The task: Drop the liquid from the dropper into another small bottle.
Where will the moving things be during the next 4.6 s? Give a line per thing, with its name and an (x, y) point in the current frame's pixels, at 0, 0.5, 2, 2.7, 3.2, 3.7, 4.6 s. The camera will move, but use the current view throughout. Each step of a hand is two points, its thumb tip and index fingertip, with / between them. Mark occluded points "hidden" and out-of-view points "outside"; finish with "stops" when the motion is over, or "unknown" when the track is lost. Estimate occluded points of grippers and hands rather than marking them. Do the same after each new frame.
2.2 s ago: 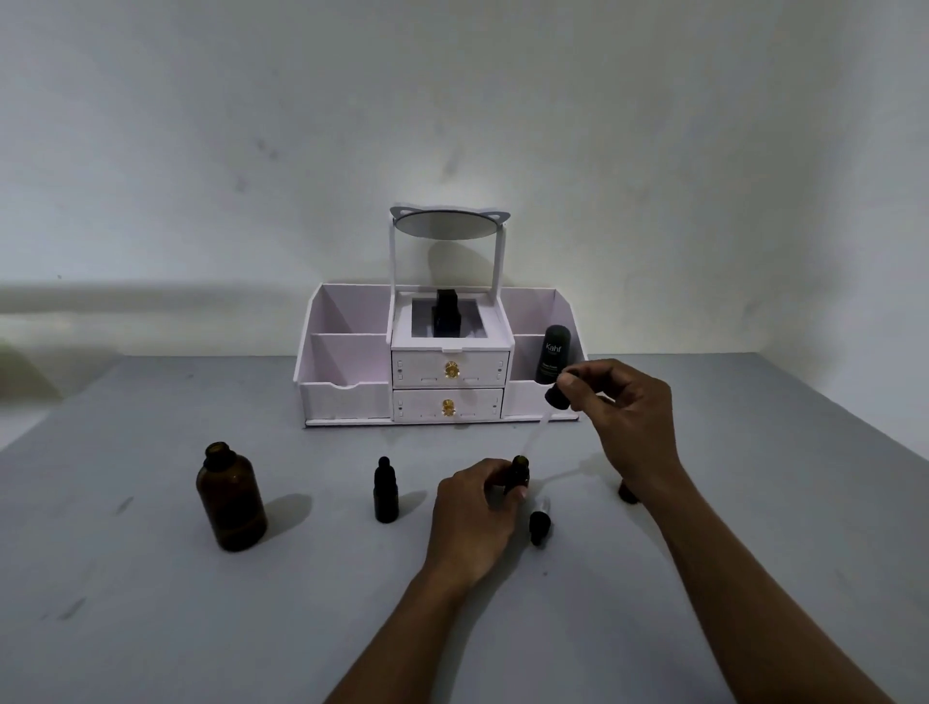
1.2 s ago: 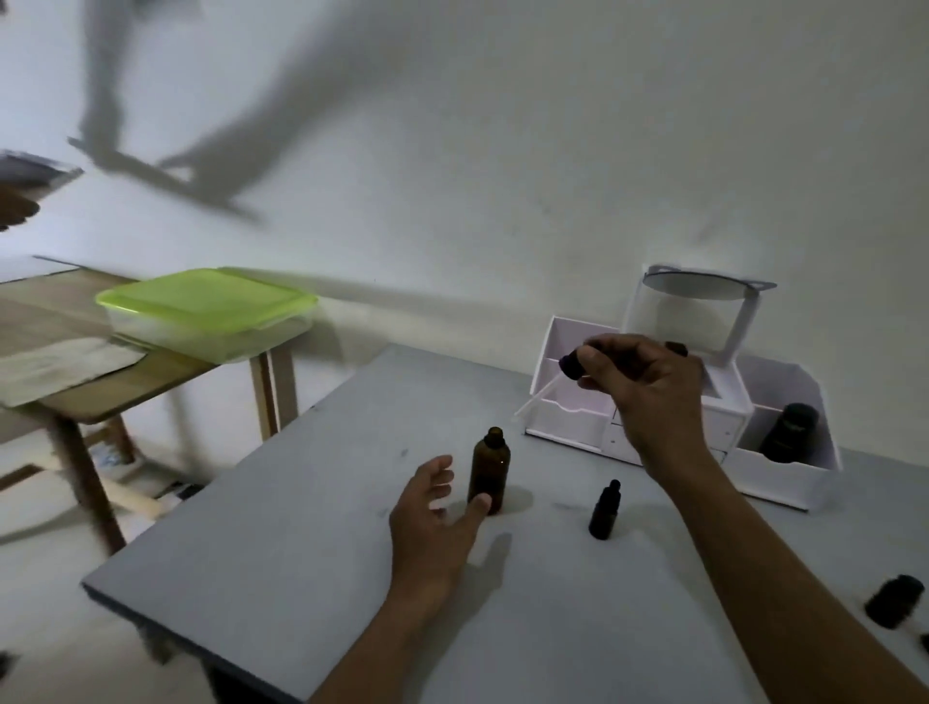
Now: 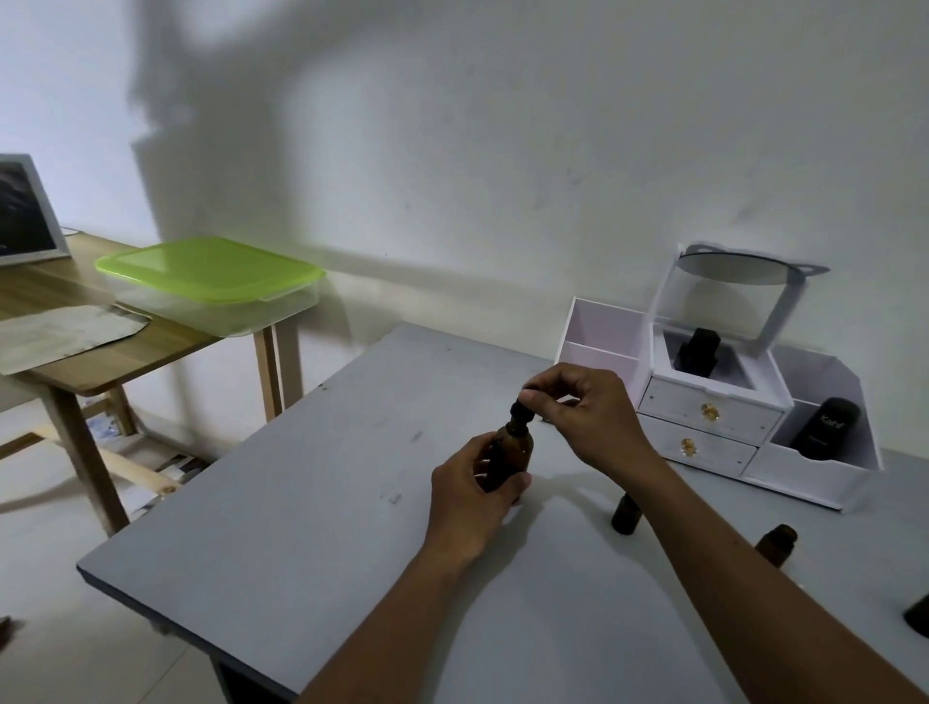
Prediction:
long glass dropper with black cap: (523, 411) (531, 386) (913, 472) (882, 486) (862, 489) (860, 492) (760, 359)
left hand: (528, 473)/(505, 432) (529, 473)/(504, 429) (815, 567)/(768, 511) (785, 556)/(770, 520) (786, 556)/(770, 520) (788, 554)/(768, 517) (634, 568)/(624, 534)
right hand: (525, 393)/(526, 394) (532, 368)/(534, 366) outside/(926, 446) (893, 468)/(891, 459) (881, 468)/(873, 469) (874, 471)/(872, 472) (781, 344)/(782, 330)

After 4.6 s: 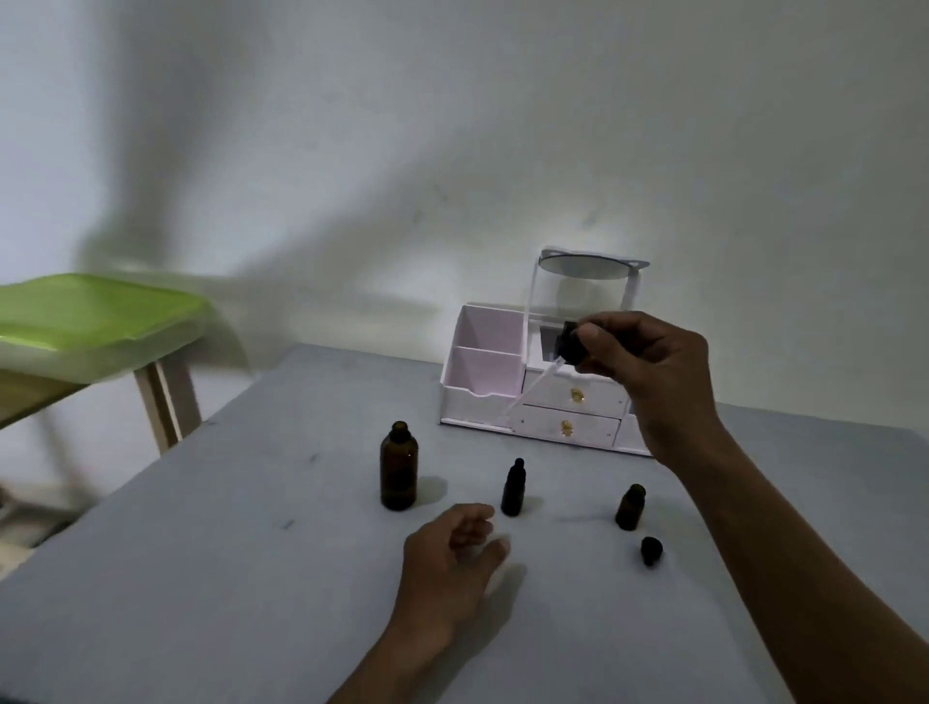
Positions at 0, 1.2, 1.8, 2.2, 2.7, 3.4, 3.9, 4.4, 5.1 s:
long glass dropper with black cap: (570, 347) (436, 359) (397, 428) (397, 430) (398, 410) (564, 310) (707, 398) (704, 424) (682, 442)
left hand: (509, 544)/(498, 515) (412, 481)/(394, 445) (410, 478)/(391, 443) (410, 478)/(392, 443) (409, 480)/(393, 444) (406, 496)/(396, 485) (634, 536)/(615, 499) (649, 516)/(621, 479) (640, 510)/(627, 485)
right hand: (584, 333)/(582, 320) (440, 342)/(441, 336) (396, 410)/(398, 403) (398, 410)/(399, 413) (396, 392)/(399, 391) (576, 289)/(573, 285) (719, 383)/(720, 373) (710, 408)/(712, 399) (688, 423)/(686, 420)

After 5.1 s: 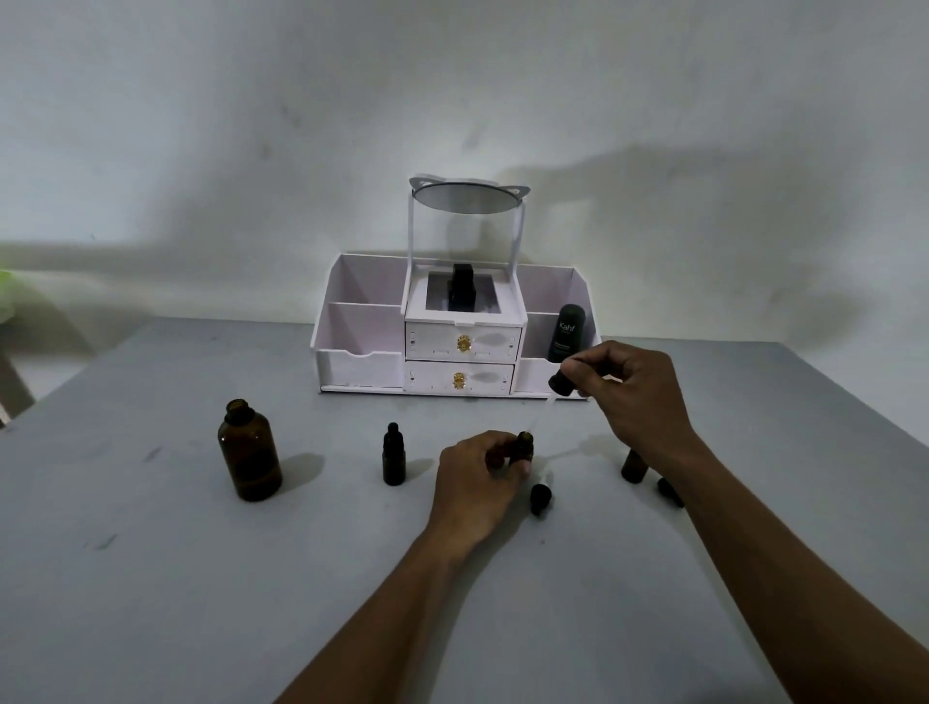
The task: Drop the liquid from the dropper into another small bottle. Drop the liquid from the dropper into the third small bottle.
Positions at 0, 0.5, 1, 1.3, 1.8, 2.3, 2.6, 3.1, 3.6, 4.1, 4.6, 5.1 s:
long glass dropper with black cap: (562, 383) (559, 387) (557, 380) (563, 318) (340, 312) (247, 315) (236, 313) (235, 412) stops
short dropper with black cap: (540, 498) (540, 498) (540, 498) (540, 498) (540, 498) (540, 498) (540, 498) (540, 498) (540, 498) (540, 498) (541, 505) (546, 408)
left hand: (528, 458)/(517, 433) (527, 458)/(518, 432) (527, 460)/(519, 435) (523, 474)/(508, 443) (312, 527)/(299, 497) (259, 468)/(220, 430) (258, 466)/(233, 431) (257, 461)/(232, 429) (260, 463)/(232, 431) (379, 542)/(365, 524) (519, 478)/(500, 428) (531, 459)/(524, 433)
right hand: (567, 362)/(566, 359) (566, 364)/(564, 367) (561, 358)/(558, 357) (570, 301)/(569, 298) (341, 288)/(333, 285) (239, 289)/(234, 284) (232, 288)/(222, 283) (215, 393)/(217, 381) (224, 399)/(232, 367) (498, 454)/(487, 437) (546, 507)/(522, 492) (549, 408)/(551, 390)

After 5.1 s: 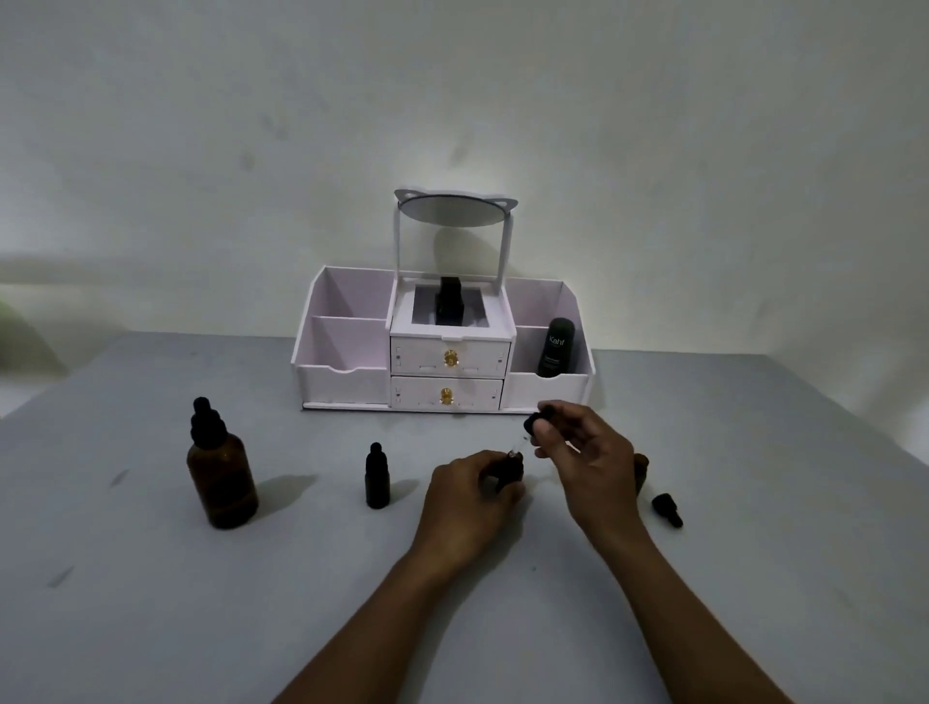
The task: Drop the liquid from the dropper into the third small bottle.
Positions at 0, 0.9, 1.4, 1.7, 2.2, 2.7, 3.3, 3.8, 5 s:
short dropper with black cap: (537, 424) (516, 452) stops
right hand: (540, 424)/(543, 406) (508, 456)/(518, 438) (510, 463)/(517, 422) (511, 467)/(515, 425) (505, 466)/(518, 422) (506, 465)/(520, 427) (514, 464)/(518, 430) (506, 466)/(517, 431) (514, 463)/(519, 423)

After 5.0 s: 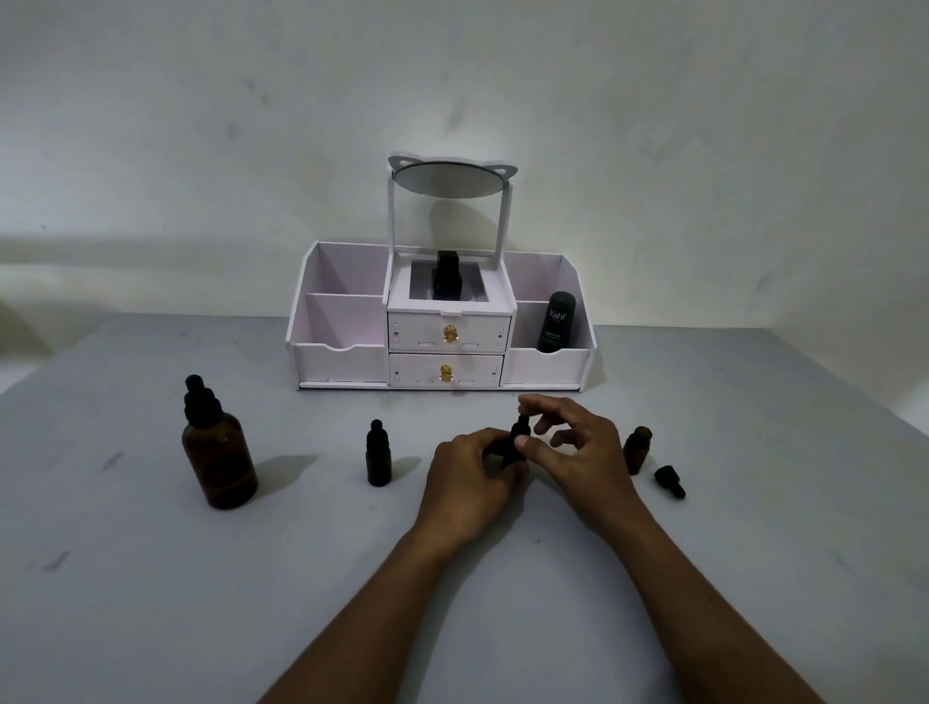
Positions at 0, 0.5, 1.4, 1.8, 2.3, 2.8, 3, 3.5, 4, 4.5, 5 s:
long glass dropper with black cap: (202, 405) (202, 405) (202, 405) (202, 405) (204, 410) (201, 396) (183, 336) (403, 174) (707, 322) (729, 365) (707, 372)
left hand: (528, 456)/(523, 435) (525, 455)/(521, 433) (384, 528)/(372, 490) (215, 486)/(149, 437) (236, 471)/(207, 425) (240, 470)/(208, 426) (243, 473)/(205, 423) (297, 504)/(256, 476) (585, 518)/(572, 493) (663, 459)/(627, 416) (660, 455)/(629, 420)
right hand: (516, 438)/(520, 398) (514, 441)/(516, 402) (411, 402)/(422, 370) (179, 379)/(186, 339) (189, 391)/(194, 381) (191, 376)/(190, 375) (173, 315)/(167, 313) (415, 143)/(404, 138) (721, 301)/(720, 302) (742, 348)/(740, 347) (720, 358)/(717, 356)

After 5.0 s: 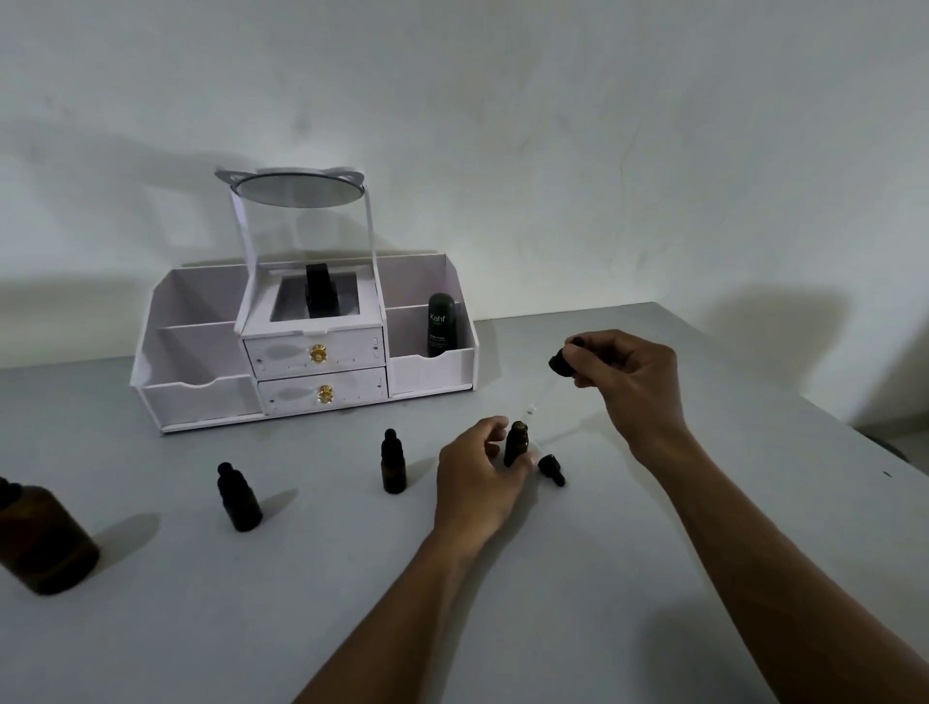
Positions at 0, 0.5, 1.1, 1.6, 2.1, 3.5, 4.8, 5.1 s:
long glass dropper with black cap: (562, 363) (544, 378) (542, 379) (544, 368) (465, 327) outside outside outside
left hand: (535, 448)/(509, 417) (529, 448)/(511, 422) (530, 447)/(511, 422) (529, 449)/(513, 423) (498, 526)/(484, 486) (39, 544)/(6, 501) (53, 544)/(13, 501) (44, 569)/outside
right hand: (569, 348)/(566, 347) (549, 365)/(545, 367) (546, 367)/(544, 368) (547, 357)/(549, 357) (472, 309)/(470, 302) outside outside outside

